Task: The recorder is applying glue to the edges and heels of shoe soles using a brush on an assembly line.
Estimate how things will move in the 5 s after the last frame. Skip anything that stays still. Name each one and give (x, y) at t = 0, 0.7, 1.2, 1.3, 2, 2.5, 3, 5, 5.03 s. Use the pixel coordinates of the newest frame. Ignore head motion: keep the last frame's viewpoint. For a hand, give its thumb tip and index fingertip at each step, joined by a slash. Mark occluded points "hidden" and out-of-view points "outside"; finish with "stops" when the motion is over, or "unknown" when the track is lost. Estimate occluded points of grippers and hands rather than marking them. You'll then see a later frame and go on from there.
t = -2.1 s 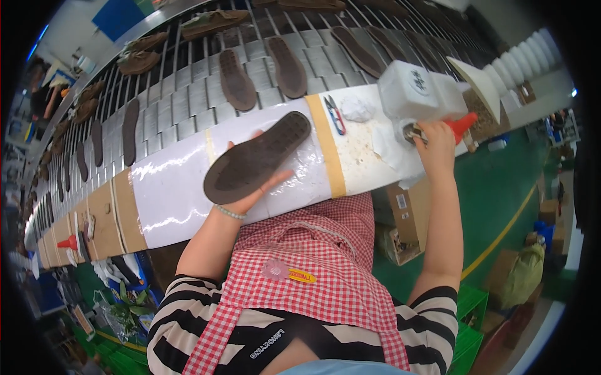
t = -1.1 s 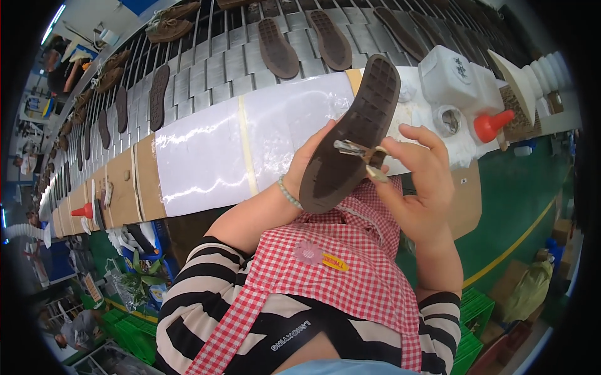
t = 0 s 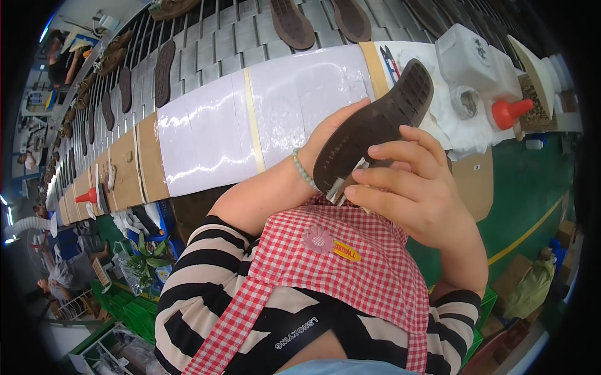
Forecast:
small glue brush: (346, 184) (371, 170) (394, 157) (410, 147) (377, 151) (400, 125) (358, 170) (477, 109) (477, 107)
dark brown shoe sole: (376, 127) (365, 107) (375, 109) (379, 110) (384, 110) (394, 124) (333, 100) (251, 28) (249, 27)
dark brown shoe sole: (164, 73) (164, 73) (164, 73) (164, 73) (164, 73) (164, 73) (164, 73) (249, 73) (259, 76)
left hand: (361, 101)/(402, 112) (345, 76)/(395, 79) (349, 85)/(398, 92) (350, 87)/(398, 92) (356, 96)/(403, 102) (367, 105)/(408, 110) (312, 79)/(358, 79) (223, 73)/(268, 52) (231, 75)/(277, 57)
right hand: (377, 203)/(359, 191) (380, 193)/(396, 162) (405, 176)/(422, 149) (413, 169)/(431, 143) (395, 173)/(411, 140) (405, 148)/(420, 115) (377, 191)/(376, 165) (478, 112)/(484, 98) (478, 112)/(485, 98)

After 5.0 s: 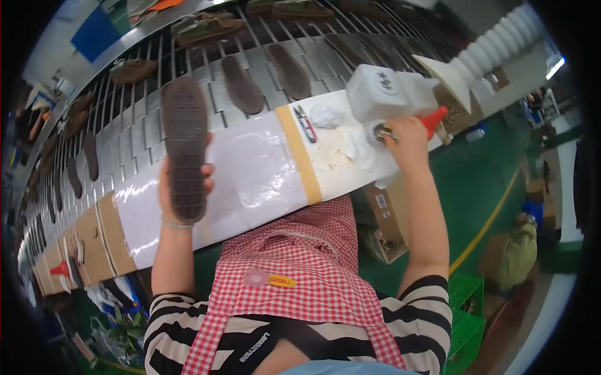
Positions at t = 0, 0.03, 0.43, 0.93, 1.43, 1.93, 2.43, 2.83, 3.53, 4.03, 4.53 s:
small glue brush: (386, 133) (386, 131) (406, 133) (294, 162) (277, 199) (265, 232) (282, 228) (289, 223) (304, 199) (321, 180) (397, 128)
dark brown shoe sole: (185, 150) (192, 152) (253, 170) (279, 181) (279, 173) (273, 169) (282, 178) (265, 165) (278, 169) (281, 178) (229, 146)
left hand: (165, 155)/(197, 133) (171, 156)/(205, 136) (236, 164)/(269, 157) (260, 184)/(295, 188) (260, 174)/(291, 172) (263, 165)/(287, 159) (268, 167)/(296, 166) (255, 156)/(286, 148) (263, 168)/(295, 160) (265, 178)/(302, 174) (227, 152)/(237, 126)
right hand: (388, 135)/(391, 121) (389, 135)/(391, 121) (412, 140)/(415, 124) (325, 174)/(308, 149) (303, 208)/(287, 187) (290, 236)/(274, 223) (307, 244)/(288, 238) (300, 238)/(306, 206) (315, 213)/(321, 187) (334, 190)/(342, 164) (398, 137)/(408, 121)

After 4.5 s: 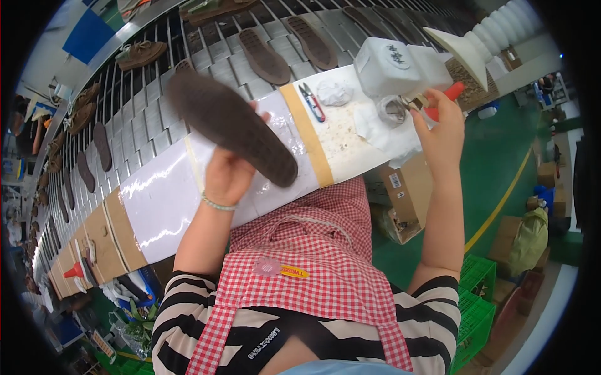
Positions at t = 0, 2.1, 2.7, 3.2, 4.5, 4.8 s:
small glue brush: (414, 103) (273, 209) (295, 204) (302, 204) (287, 175) (313, 132)
dark brown shoe sole: (233, 127) (275, 157) (276, 174) (268, 152) (280, 153) (271, 159)
left hand: (232, 133)/(241, 105) (267, 134)/(300, 129) (281, 144)/(320, 140) (252, 126)/(302, 117) (268, 141)/(304, 131) (255, 139)/(299, 132)
right hand: (416, 113)/(425, 97) (302, 212)/(279, 196) (322, 222)/(302, 213) (320, 217)/(320, 186) (304, 189)/(295, 160) (324, 150)/(327, 116)

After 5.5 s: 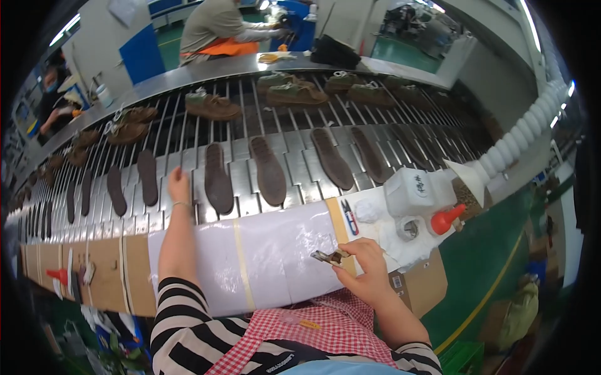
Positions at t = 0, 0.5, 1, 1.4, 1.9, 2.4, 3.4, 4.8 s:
small glue brush: (330, 257) (348, 239) (429, 228) (412, 227) (415, 230) (417, 238) (312, 290) (323, 301)
dark brown shoe sole: (147, 176) (140, 165) (219, 176) (258, 224) (289, 240) (312, 255) (319, 260) (312, 255)
left hand: (183, 171)/(179, 166) (142, 173)/(141, 170) (193, 178)/(225, 162) (232, 217)/(262, 200) (268, 231)/(298, 230) (298, 248)/(323, 244) (306, 253)/(331, 253) (300, 242)/(332, 237)
right hand: (339, 268)/(342, 247) (354, 251)/(362, 232) (432, 235)/(438, 219) (416, 230)/(421, 218) (419, 234)/(425, 224) (421, 245)/(432, 226) (330, 298)/(323, 282) (329, 315)/(341, 294)

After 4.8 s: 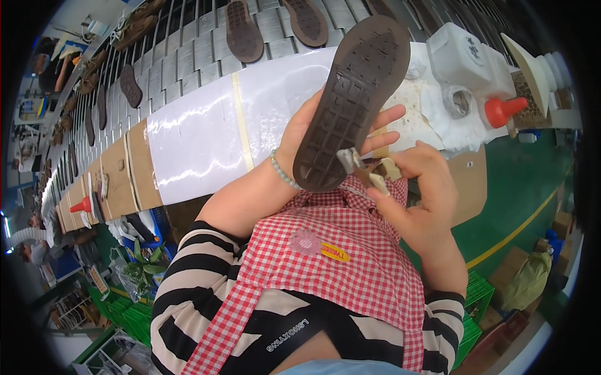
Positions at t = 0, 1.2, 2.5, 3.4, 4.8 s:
small glue brush: (366, 171) (436, 108) (466, 106) (385, 122) (353, 174)
dark brown shoe sole: (351, 103) (359, 120) (273, 141) (348, 112) (362, 131)
left hand: (333, 83)/(378, 80) (342, 101)/(386, 101) (246, 108)/(298, 112) (328, 89)/(371, 89) (350, 102)/(388, 111)
right hand: (373, 194)/(393, 162) (439, 127)/(460, 109) (469, 112)/(476, 98) (414, 146)/(419, 106) (379, 201)/(362, 187)

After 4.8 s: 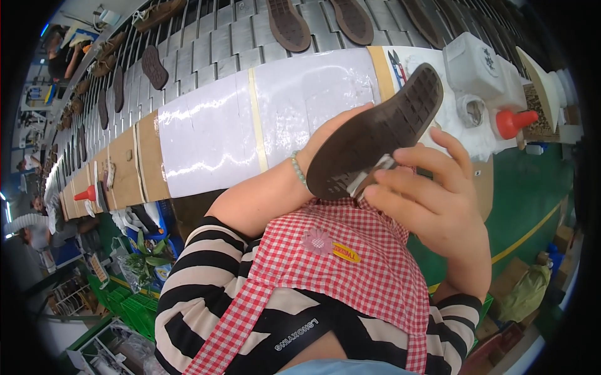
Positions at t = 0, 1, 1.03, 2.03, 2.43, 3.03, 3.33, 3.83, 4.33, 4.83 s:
small glue brush: (370, 178) (396, 160) (392, 165) (397, 137) (423, 108) (402, 129) (413, 108) (503, 136) (497, 130) (493, 130)
dark brown shoe sole: (377, 134) (364, 111) (364, 112) (370, 129) (359, 119) (235, 34) stops
dark brown shoe sole: (154, 67) (154, 67) (154, 67) (154, 67) (154, 67) (154, 67) (157, 53) (134, 37) (248, 45) (294, 91)
left hand: (369, 106)/(406, 117) (347, 88)/(398, 93) (347, 89)/(398, 94) (357, 114)/(394, 121) (330, 93)/(375, 103) (199, 32)/(197, 31) (184, 63)/(170, 65) (144, 64)/(152, 37) (204, 60)/(258, 24) (271, 80)/(317, 64)
right hand: (393, 206)/(379, 192) (402, 180)/(426, 153) (400, 184)/(421, 155) (403, 157)/(420, 125) (431, 132)/(453, 98) (415, 152)/(431, 119) (421, 132)/(435, 102) (501, 146)/(516, 130) (501, 139)/(511, 125) (495, 137)/(504, 124)

